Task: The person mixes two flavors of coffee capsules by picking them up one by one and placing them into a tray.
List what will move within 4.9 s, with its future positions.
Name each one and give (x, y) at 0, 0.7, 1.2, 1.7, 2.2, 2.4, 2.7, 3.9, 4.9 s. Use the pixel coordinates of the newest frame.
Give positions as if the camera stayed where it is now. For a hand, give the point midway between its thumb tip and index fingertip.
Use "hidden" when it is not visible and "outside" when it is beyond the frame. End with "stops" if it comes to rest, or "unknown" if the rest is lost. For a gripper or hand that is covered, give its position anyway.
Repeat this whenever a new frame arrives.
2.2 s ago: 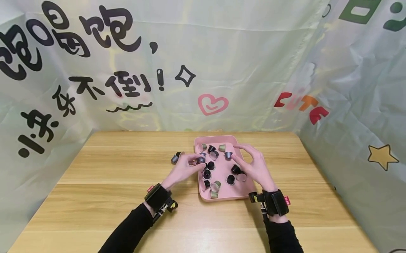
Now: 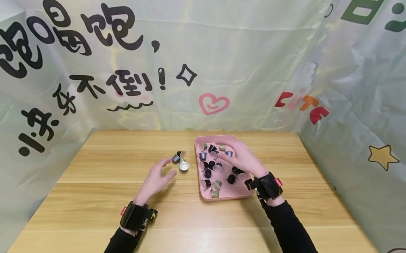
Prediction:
black coffee capsule: (180, 154) (180, 154) (180, 154) (180, 154) (179, 153) (179, 153) (181, 152) (186, 144) (214, 143)
right hand: (219, 149) (197, 146) (190, 148) (182, 153) (181, 155) (182, 157) (183, 157) (187, 145) (213, 143)

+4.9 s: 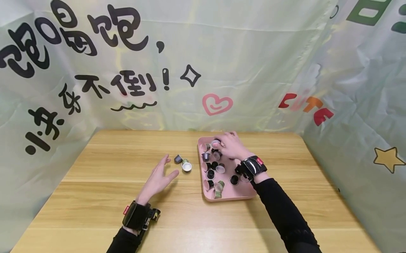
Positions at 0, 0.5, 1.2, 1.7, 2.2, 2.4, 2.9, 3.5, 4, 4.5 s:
black coffee capsule: (217, 143) (227, 149) (229, 159) (230, 162) stops
right hand: (216, 143) (229, 151) (229, 163) (231, 164) (233, 157) (236, 156) (243, 155) stops

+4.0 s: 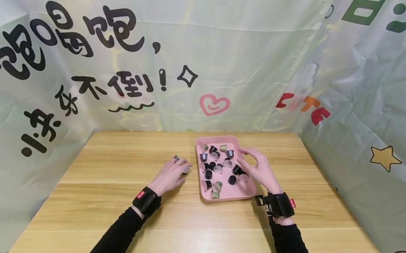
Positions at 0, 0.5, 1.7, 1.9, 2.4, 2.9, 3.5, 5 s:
dark coffee capsule with silver lid: (185, 170) (184, 173) (199, 170) (206, 170) (213, 172) stops
left hand: (192, 174) (189, 178) (209, 174) (215, 174) (217, 172) (199, 168) (187, 164) (190, 169)

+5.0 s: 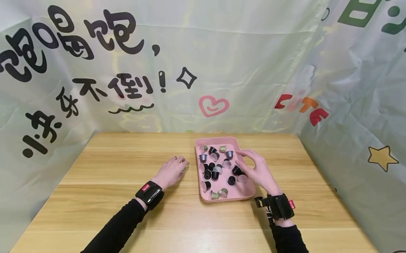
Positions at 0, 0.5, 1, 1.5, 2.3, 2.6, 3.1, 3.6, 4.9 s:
green coffee capsule: (185, 168) (184, 170) (186, 171) (193, 169) (210, 174) (213, 176) (214, 181) (223, 184) (223, 184)
left hand: (190, 169) (189, 174) (191, 174) (199, 171) (216, 177) (220, 178) (221, 179) (206, 178) (167, 164)
right hand: (241, 158) (241, 159) (241, 158) (242, 158) (242, 159) (242, 159) (241, 159) (241, 158) (187, 156)

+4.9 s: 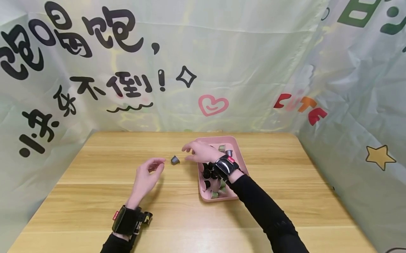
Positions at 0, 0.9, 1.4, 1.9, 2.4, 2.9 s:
blue-gray coffee capsule: (175, 160) (175, 162) (177, 164) (182, 164) (196, 162) hidden
right hand: (186, 156) (178, 165) (184, 169) (186, 169) (197, 167) unknown

